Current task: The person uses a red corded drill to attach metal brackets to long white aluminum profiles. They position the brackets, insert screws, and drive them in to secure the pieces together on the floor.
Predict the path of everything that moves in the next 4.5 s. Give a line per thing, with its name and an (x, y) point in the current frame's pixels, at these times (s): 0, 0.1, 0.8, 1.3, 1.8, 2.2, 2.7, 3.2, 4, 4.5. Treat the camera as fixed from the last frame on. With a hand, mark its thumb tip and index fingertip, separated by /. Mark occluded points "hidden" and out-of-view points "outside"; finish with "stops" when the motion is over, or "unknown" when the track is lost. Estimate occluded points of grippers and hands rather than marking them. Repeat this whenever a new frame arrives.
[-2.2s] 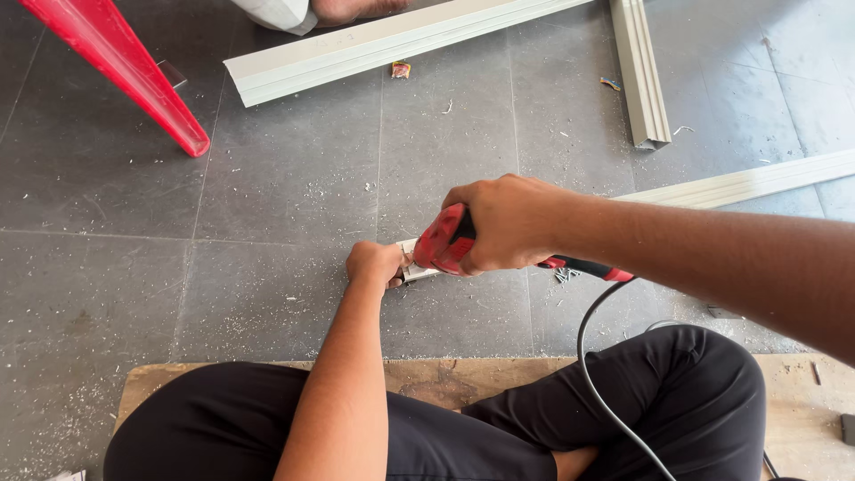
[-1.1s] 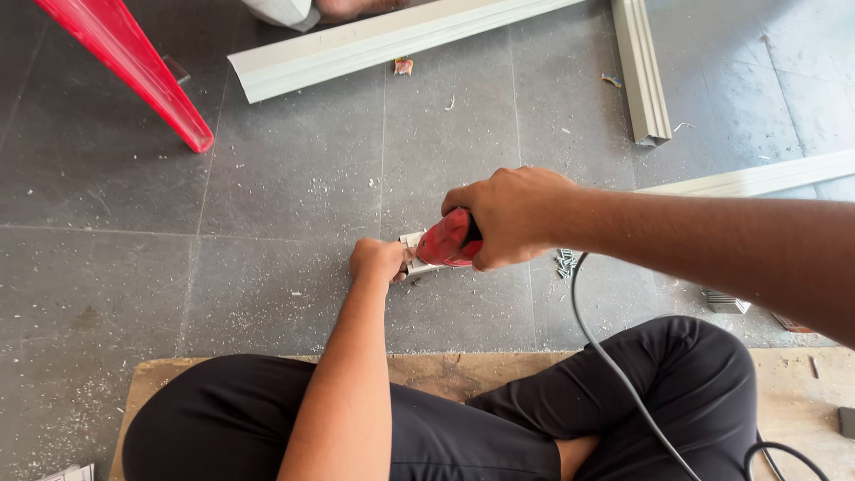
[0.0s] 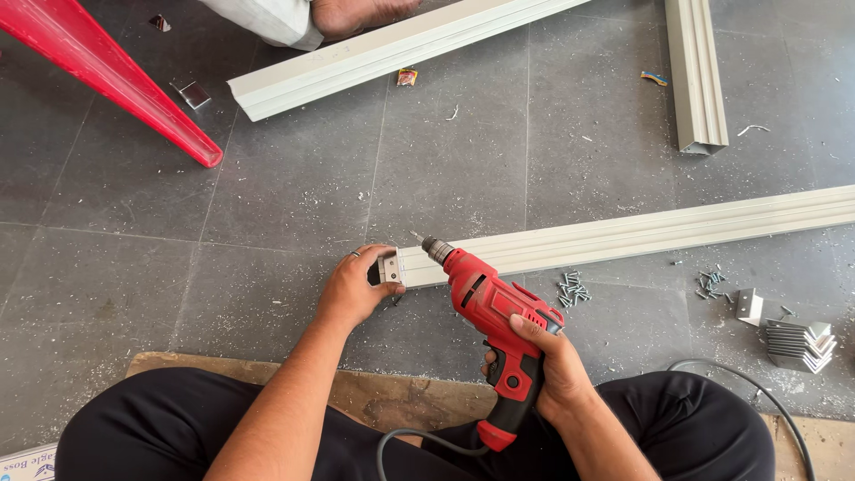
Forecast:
red corded drill: (497, 314) (496, 316) (484, 302) (493, 293) (514, 266) (626, 289) (818, 329) (785, 263) (759, 257) (548, 289)
long white aluminum profile: (635, 235) (631, 235) (698, 188) (656, 239) (667, 229) (759, 229) outside outside stops
metal angle bracket: (390, 269) (391, 267) (385, 252) (376, 264) (372, 258) (381, 260) (394, 262) (407, 264) stops
left hand: (408, 293)/(392, 248) (407, 291)/(392, 249) (396, 273)/(383, 233) (391, 282)/(380, 241) (387, 280)/(373, 233) (385, 264)/(373, 223) (487, 256)/(487, 226) (553, 273)/(561, 260) (553, 274)/(556, 256) (385, 229)/(395, 230)
right hand: (515, 319)/(500, 315) (512, 319)/(497, 319) (509, 300)/(499, 290) (508, 294)/(492, 294) (532, 271)/(509, 264) (558, 238)/(524, 218) (734, 291)/(670, 228) (825, 321)/(763, 239) (795, 301)/(734, 233) (580, 326)/(531, 302)

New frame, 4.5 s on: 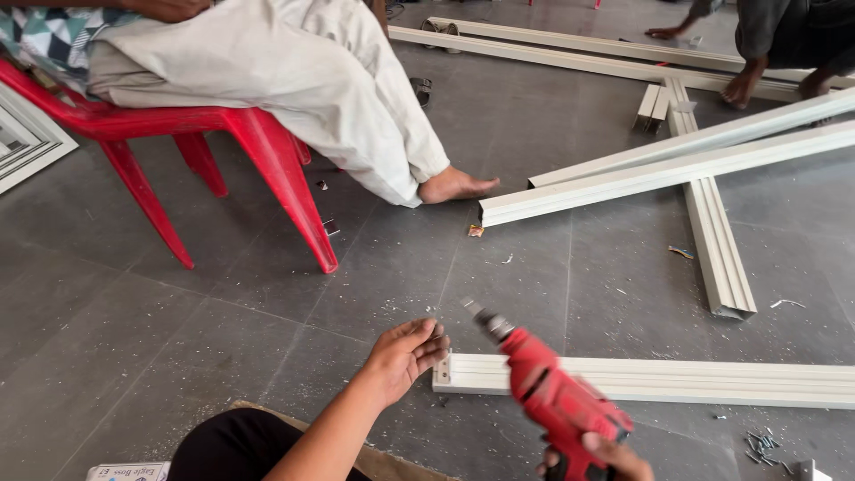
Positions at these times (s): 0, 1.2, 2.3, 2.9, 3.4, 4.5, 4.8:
red corded drill: (561, 401) (501, 345) (432, 311) (430, 318) stops
long white aluminum profile: (655, 381) (655, 381) (662, 342) (689, 347) (678, 343) (690, 344) (706, 349)
left hand: (428, 324)/(435, 328) (433, 342)/(439, 341) (435, 380)/(435, 351) (441, 368)/(438, 375) stops
right hand: (588, 436)/(548, 416) (500, 366)/(503, 325) (434, 327)/(437, 302) (432, 337)/(445, 311) (438, 338)/(442, 308) (446, 345)/(439, 316) (444, 347)/(446, 322)

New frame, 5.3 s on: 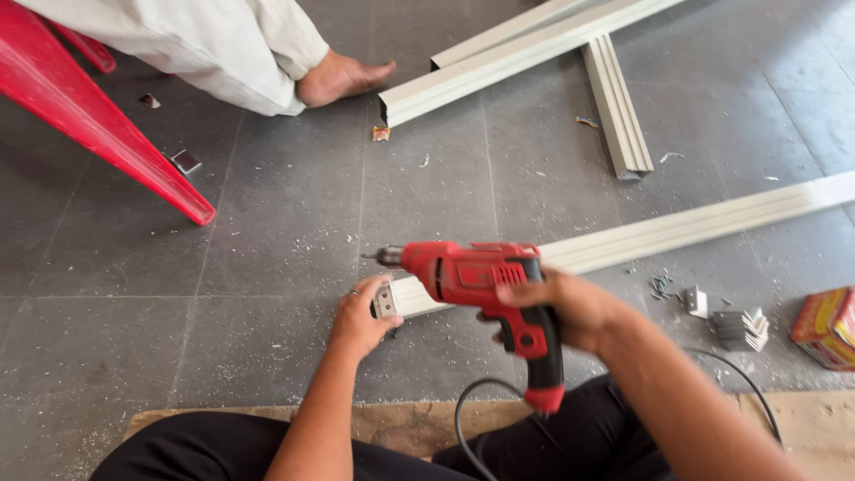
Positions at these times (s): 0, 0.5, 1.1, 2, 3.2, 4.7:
red corded drill: (488, 278) (458, 298) (410, 288) (389, 274) (380, 274) (381, 280)
long white aluminum profile: (635, 239) (607, 237) (609, 238) (630, 231) (641, 232) (627, 237)
right hand: (497, 296)/(480, 275) (472, 325)/(462, 286) (422, 317)/(411, 274) (398, 297)/(395, 271) (383, 307)/(397, 275) (397, 314)/(390, 267)

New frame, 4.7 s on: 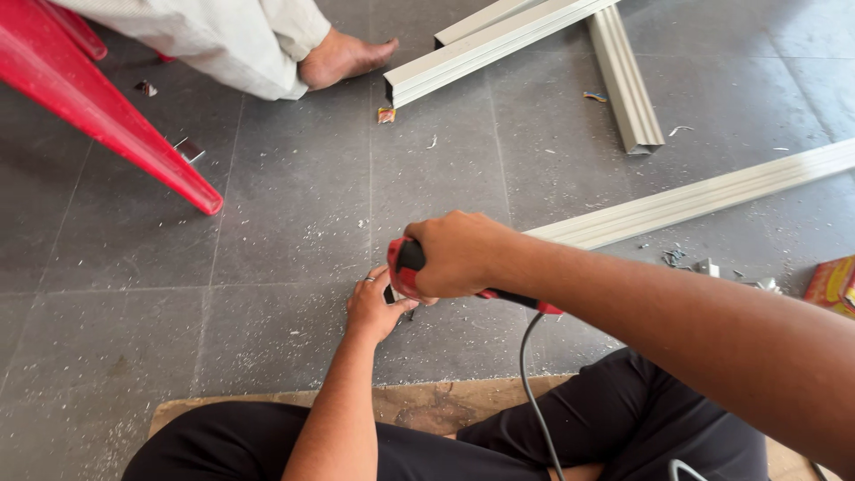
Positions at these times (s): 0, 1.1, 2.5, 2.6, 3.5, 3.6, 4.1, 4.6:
red corded drill: (407, 267) (414, 269) (430, 265) (428, 266) (417, 264) (419, 268) (425, 262) (667, 269)
long white aluminum profile: (641, 215) (655, 210) (673, 205) (673, 207) (651, 209) (652, 211) (669, 209) (753, 179)
right hand: (428, 301)/(415, 254) (444, 300)/(423, 257) (446, 295)/(417, 257) (446, 296)/(415, 260) (437, 292)/(440, 266) (438, 295)/(439, 269) (439, 288)/(438, 256) (693, 266)/(652, 266)

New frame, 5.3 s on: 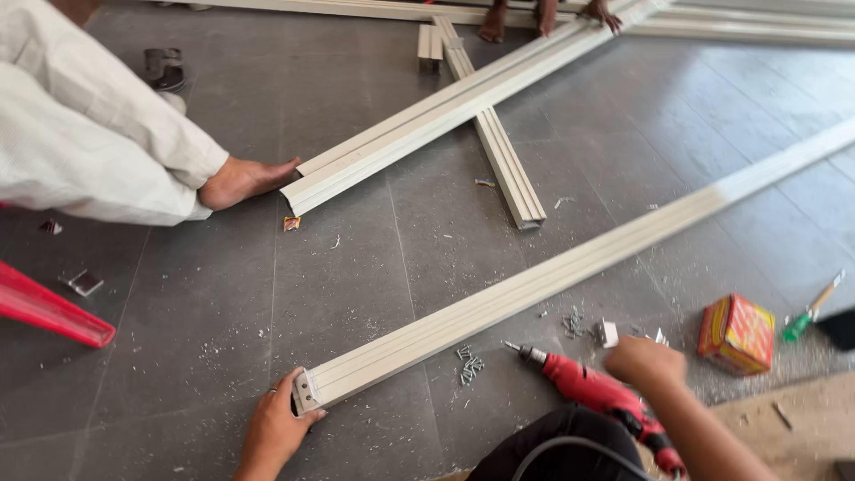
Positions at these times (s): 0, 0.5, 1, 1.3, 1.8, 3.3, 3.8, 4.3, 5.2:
long white aluminum profile: (608, 250) (605, 211) (631, 211) (630, 207) (678, 179) (614, 260) stops
long white aluminum profile: (474, 102) (474, 102) (474, 102) (474, 102) (474, 102) (451, 274) (445, 298) (409, 317) (495, 296)
long white aluminum profile: (461, 88) (461, 88) (461, 88) (461, 88) (461, 88) (453, 251) stops
metal angle bracket: (306, 391) (361, 346) (391, 327) (408, 317) (434, 301) (566, 297) stops
left hand: (322, 413)/(294, 368) (375, 369)/(351, 325) (356, 333)/(361, 366) (361, 330)/(366, 366) (448, 326)/(422, 283) (142, 425)/(82, 395) (118, 457)/(103, 449) (241, 442)/(232, 403) (213, 416)/(206, 386)
right hand: (612, 358)/(618, 351) (407, 359)/(401, 300) (419, 318)/(444, 286) (433, 308)/(449, 283) (501, 265)/(534, 252) (387, 336)/(403, 285) (382, 342)/(373, 314) (391, 348)/(400, 337) (326, 411)/(312, 385)

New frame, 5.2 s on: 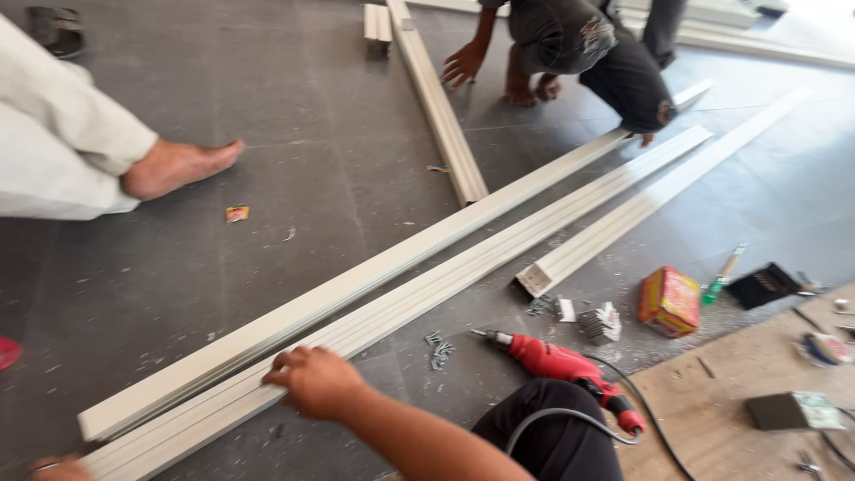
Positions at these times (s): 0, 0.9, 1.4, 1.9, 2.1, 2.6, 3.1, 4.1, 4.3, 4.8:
long white aluminum profile: (448, 277) (332, 317) (315, 331) (284, 359) (271, 380) (228, 405) (227, 408) (233, 401) (235, 400) (241, 397)
metal angle bracket: (565, 310) (565, 310) (492, 314) (406, 318) (366, 320) (253, 401) (252, 380) (269, 436) (256, 387) (263, 385)
left hand: (149, 427)/(137, 396) (200, 430)/(176, 387) (158, 459)/(123, 417) (172, 456)/(164, 398) outside/(131, 435) (247, 407)/(228, 384) (236, 405)/(220, 376) (232, 413)/(227, 379) (253, 419)/(237, 374) (275, 414)/(247, 371)
right hand: (288, 404)/(269, 380) (307, 343)/(303, 319) (538, 303)/(547, 293) (486, 279)/(487, 271) (369, 325)/(371, 313) (286, 398)/(270, 400) (272, 377)/(277, 369) (280, 415)/(282, 409) (278, 377)/(283, 372) (278, 385)/(286, 375)

